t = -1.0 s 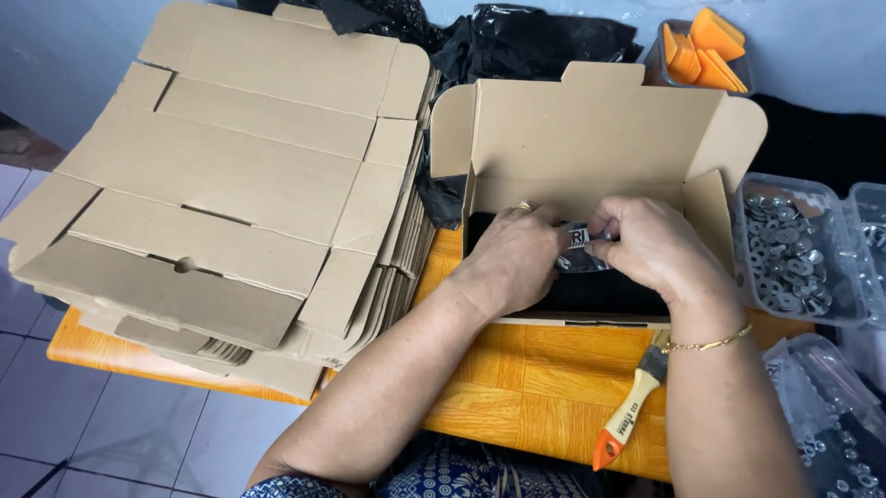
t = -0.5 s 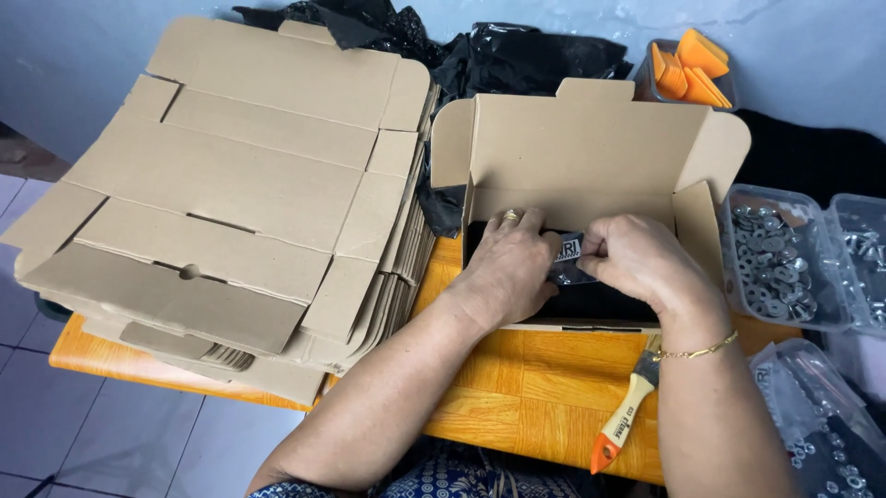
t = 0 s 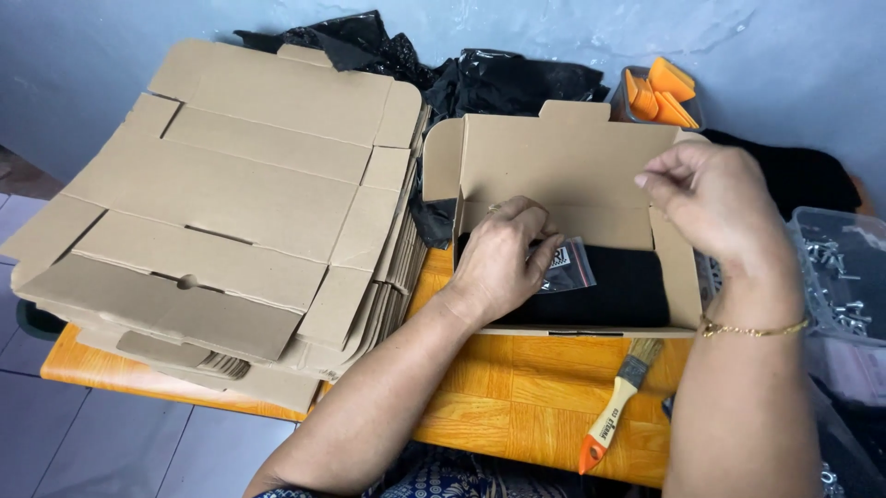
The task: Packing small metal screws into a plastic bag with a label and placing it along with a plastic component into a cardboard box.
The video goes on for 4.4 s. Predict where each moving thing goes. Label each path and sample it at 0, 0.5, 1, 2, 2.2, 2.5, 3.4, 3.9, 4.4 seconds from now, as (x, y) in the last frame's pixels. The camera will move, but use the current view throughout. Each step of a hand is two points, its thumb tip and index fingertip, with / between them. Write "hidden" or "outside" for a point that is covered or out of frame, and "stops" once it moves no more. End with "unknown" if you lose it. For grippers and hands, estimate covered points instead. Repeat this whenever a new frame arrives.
orange plastic scraper: hidden (671, 83) (664, 90) (623, 248) (589, 286) (574, 309) stops
left hand: (556, 239)/(546, 240) (560, 240)/(543, 242) (559, 241)/(545, 242) (570, 265)/(555, 241) (549, 310)/(547, 266) (516, 305)/(531, 306) (521, 276)/(538, 263) (529, 287)/(550, 259) (540, 296)/(558, 263)
right hand: (641, 182)/(640, 183) (672, 107)/(680, 87) (680, 76)/(677, 85) (653, 223)/(637, 193) (617, 270)/(603, 249) (598, 297)/(587, 288) (590, 310)/(597, 295) (590, 301)/(597, 281) (591, 286)/(589, 278)

